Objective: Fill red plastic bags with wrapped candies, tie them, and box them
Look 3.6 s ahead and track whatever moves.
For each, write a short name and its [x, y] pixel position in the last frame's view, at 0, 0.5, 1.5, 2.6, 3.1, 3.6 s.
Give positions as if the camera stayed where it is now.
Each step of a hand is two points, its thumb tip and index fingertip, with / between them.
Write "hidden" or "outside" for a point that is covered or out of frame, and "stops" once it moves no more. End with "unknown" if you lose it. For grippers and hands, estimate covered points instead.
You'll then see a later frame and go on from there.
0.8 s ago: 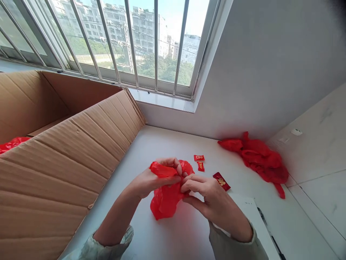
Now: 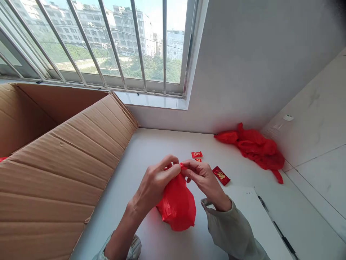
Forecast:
red plastic bag with candies: [177, 202] [180, 185] [181, 194] [179, 199] [186, 192] [176, 202]
left hand: [174, 171]/[174, 182] [153, 161]/[148, 174] [175, 161]/[162, 180] [179, 180]/[173, 184] [180, 187]/[177, 185] [177, 171]/[183, 174]
right hand: [182, 170]/[176, 170] [213, 160]/[203, 164] [191, 155]/[194, 165] [180, 178]/[185, 184] [184, 179]/[182, 186] [183, 171]/[178, 171]

